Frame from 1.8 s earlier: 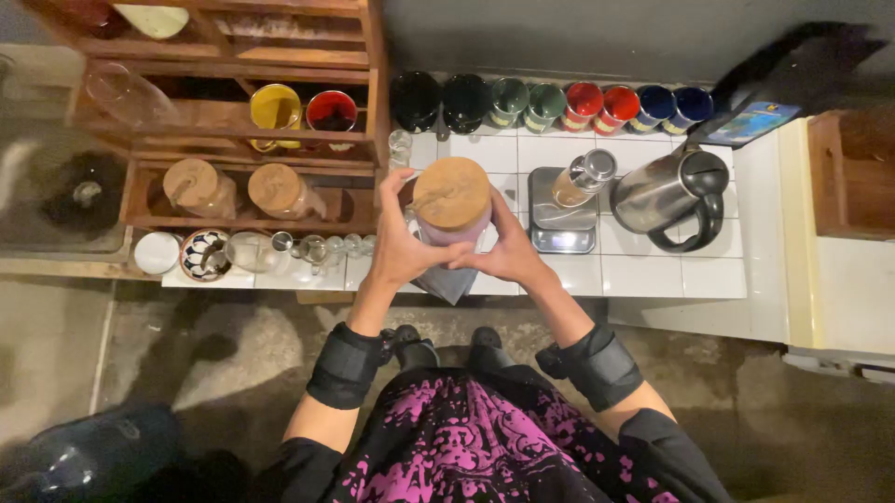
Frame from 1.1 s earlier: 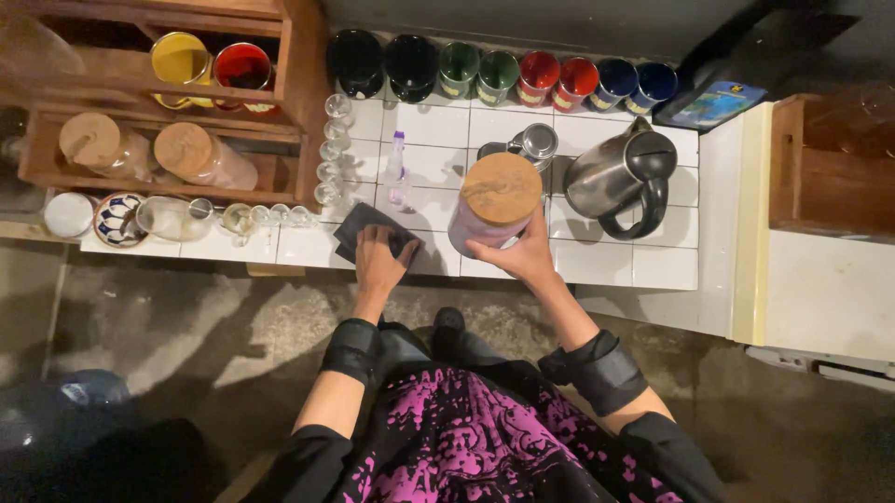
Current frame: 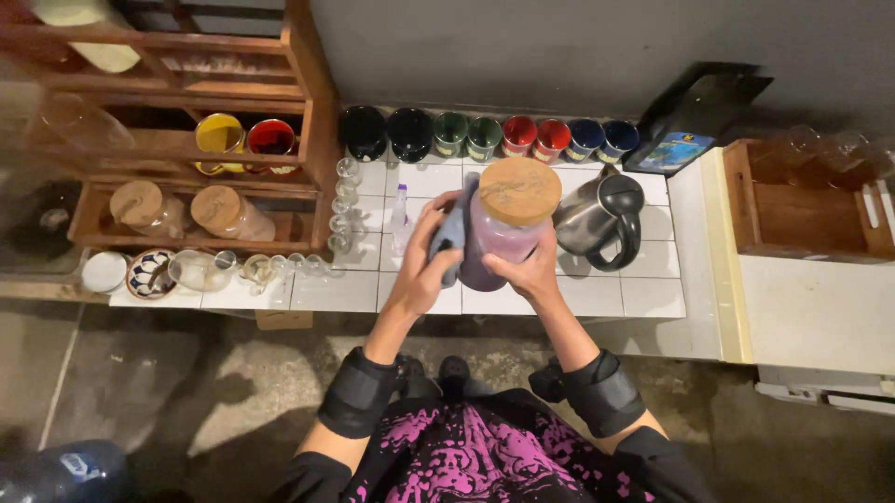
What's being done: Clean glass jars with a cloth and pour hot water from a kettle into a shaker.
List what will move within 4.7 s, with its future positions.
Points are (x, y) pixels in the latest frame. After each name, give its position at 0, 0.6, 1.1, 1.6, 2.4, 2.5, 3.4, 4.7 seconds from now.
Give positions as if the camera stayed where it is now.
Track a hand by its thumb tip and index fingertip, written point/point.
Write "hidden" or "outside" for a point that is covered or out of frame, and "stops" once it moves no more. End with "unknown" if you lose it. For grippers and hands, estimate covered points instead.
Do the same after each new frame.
wood-lidded glass jar of purple powder: (509, 221) (505, 217) (493, 228) (537, 213) (557, 213) (565, 217) (559, 231) (578, 221)
gray cleaning cloth: (452, 235) (459, 226) (447, 221) (475, 230) (491, 234) (497, 233) (488, 237) (509, 240)
left hand: (457, 255)/(461, 232) (460, 216)/(469, 180) (448, 181)/(483, 195) (476, 225)/(492, 193) (491, 216)/(515, 214) (498, 213)/(522, 208) (495, 213)/(528, 222) (511, 234)/(527, 201)
right hand: (486, 257)/(515, 198) (474, 244)/(519, 195) (461, 256)/(506, 200) (510, 243)/(551, 191) (544, 242)/(583, 184) (549, 245)/(584, 190) (578, 268)/(582, 201) (580, 257)/(600, 188)

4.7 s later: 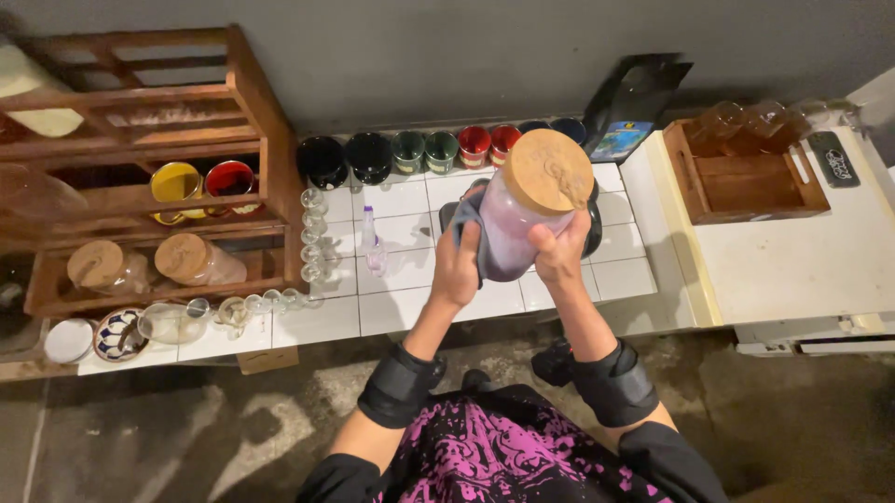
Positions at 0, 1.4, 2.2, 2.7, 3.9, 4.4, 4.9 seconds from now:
gray cleaning cloth: (473, 231) (490, 218) (477, 211) (459, 228) (487, 199) (458, 231) (456, 232)
left hand: (472, 223)/(483, 193) (509, 232)/(478, 182) (484, 205)/(482, 159) (460, 204)/(494, 202) (496, 213)/(475, 157) (454, 203)/(487, 202) (443, 218)/(470, 208)
right hand: (538, 232)/(547, 169) (544, 213)/(558, 158) (541, 221)/(547, 165) (564, 231)/(549, 167) (515, 214)/(540, 162) (549, 235)/(541, 168) (549, 222)/(543, 162)

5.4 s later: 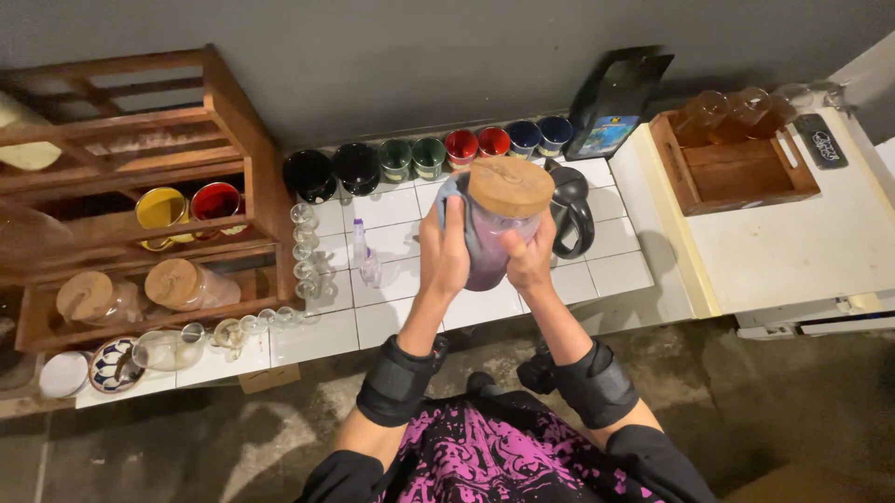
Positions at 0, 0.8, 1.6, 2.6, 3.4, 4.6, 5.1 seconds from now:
wood-lidded glass jar of purple powder: (502, 218) (508, 217) (494, 211) (457, 229) (415, 254) (279, 261) (242, 248)
gray cleaning cloth: (456, 212) (449, 244) (452, 223) (409, 299) (389, 297) stops
left hand: (454, 196)/(469, 173) (443, 227)/(469, 225) (457, 231)/(443, 186) (391, 288)/(392, 286) (392, 254)/(384, 212) (266, 268)/(250, 228) (240, 295)/(206, 234)
right hand: (511, 237)/(514, 177) (547, 225)/(532, 166) (494, 240)/(506, 185) (464, 247)/(483, 210) (417, 279)/(424, 222) (285, 283)/(297, 218) (243, 274)/(265, 210)

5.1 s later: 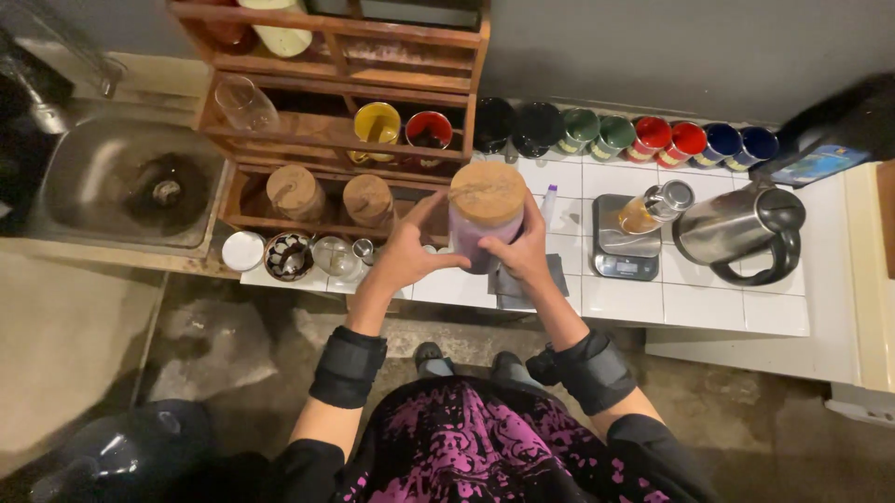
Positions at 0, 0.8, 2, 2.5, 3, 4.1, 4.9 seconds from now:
wood-lidded glass jar of purple powder: (485, 217) (442, 197) (432, 203) (434, 210) (432, 220) stops
wood-lidded glass jar of brown powder: (371, 201) (371, 201) (371, 201) (371, 201) (371, 201) (365, 199) (465, 227)
left hand: (470, 264)/(449, 189) (451, 225)/(421, 180) (433, 226)/(411, 188) (435, 237)/(409, 199) (400, 235)/(364, 215) (388, 210)/(335, 187) (485, 262)/(422, 200)
right hand: (479, 243)/(503, 180) (435, 226)/(457, 170) (424, 226)/(444, 182) (425, 233)/(445, 192) (433, 239)/(455, 189) (479, 231)/(479, 236) (483, 283)/(515, 202)

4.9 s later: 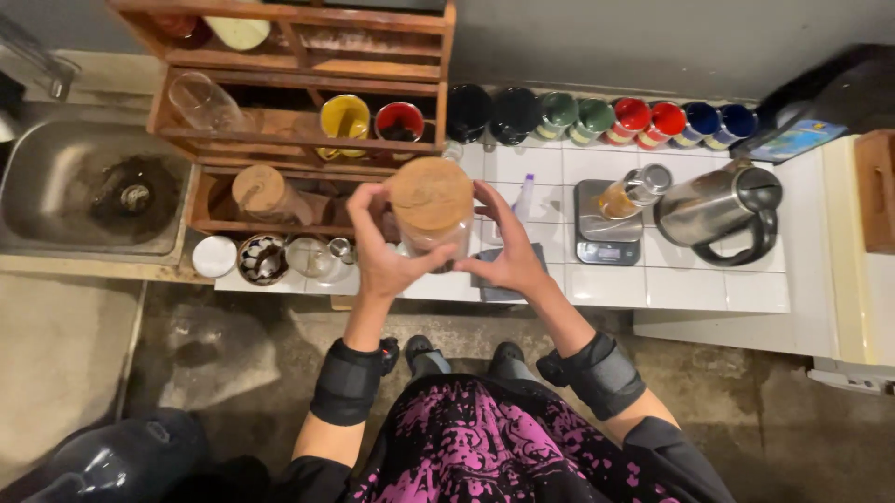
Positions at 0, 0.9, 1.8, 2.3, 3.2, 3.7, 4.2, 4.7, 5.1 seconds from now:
wood-lidded glass jar of brown powder: (432, 212) (693, 252) (739, 248) (739, 277) (804, 271) (805, 260) (797, 234) (813, 258) (824, 250)
gray cleaning cloth: (509, 275) (529, 272) (652, 254) (715, 274) (793, 266) (722, 264) (696, 253) (802, 232) (761, 270)
left hand: (452, 247)/(382, 186) (527, 261)/(508, 251) (658, 273)/(644, 241) (749, 280)/(735, 207) (813, 300)/(795, 201) (744, 252)/(737, 212) (703, 233)/(720, 218) (823, 226)/(817, 185) (782, 279)/(757, 210)
right hand: (453, 269)/(480, 182) (674, 284)/(712, 230) (736, 281)/(759, 214) (704, 306)/(741, 234) (751, 304)/(802, 220) (809, 305)/(818, 217) (848, 283)/(860, 197) (794, 287)/(821, 214) (834, 280)/(832, 209)

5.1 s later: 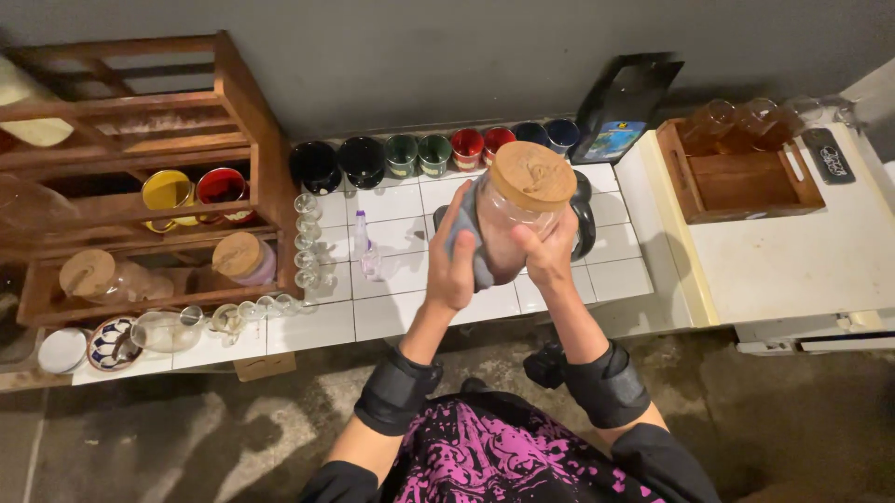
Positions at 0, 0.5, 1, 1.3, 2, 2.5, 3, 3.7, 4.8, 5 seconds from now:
wood-lidded glass jar of brown powder: (520, 207) (513, 220) (509, 213) (522, 198) (500, 208) (510, 210) (521, 198) (511, 198) (524, 210) (516, 221)
gray cleaning cloth: (468, 233) (458, 234) (458, 215) (481, 215) (450, 238) (463, 222) (478, 215) (456, 233) stops
left hand: (468, 235)/(464, 186) (449, 205)/(481, 199) (452, 191)/(472, 173) (487, 231)/(471, 172) (441, 208)/(477, 197) (454, 183)/(484, 178) (487, 230)/(470, 171) (443, 215)/(469, 201) (454, 206)/(483, 190) (457, 204)/(493, 204)
right hand: (519, 228)/(532, 174) (525, 238)/(524, 183) (501, 234)/(523, 178) (511, 227)/(532, 170) (528, 222)/(539, 155) (500, 226)/(527, 172) (513, 213)/(535, 166) (545, 199)/(535, 161) (534, 230)/(540, 173) (541, 244)/(542, 163)

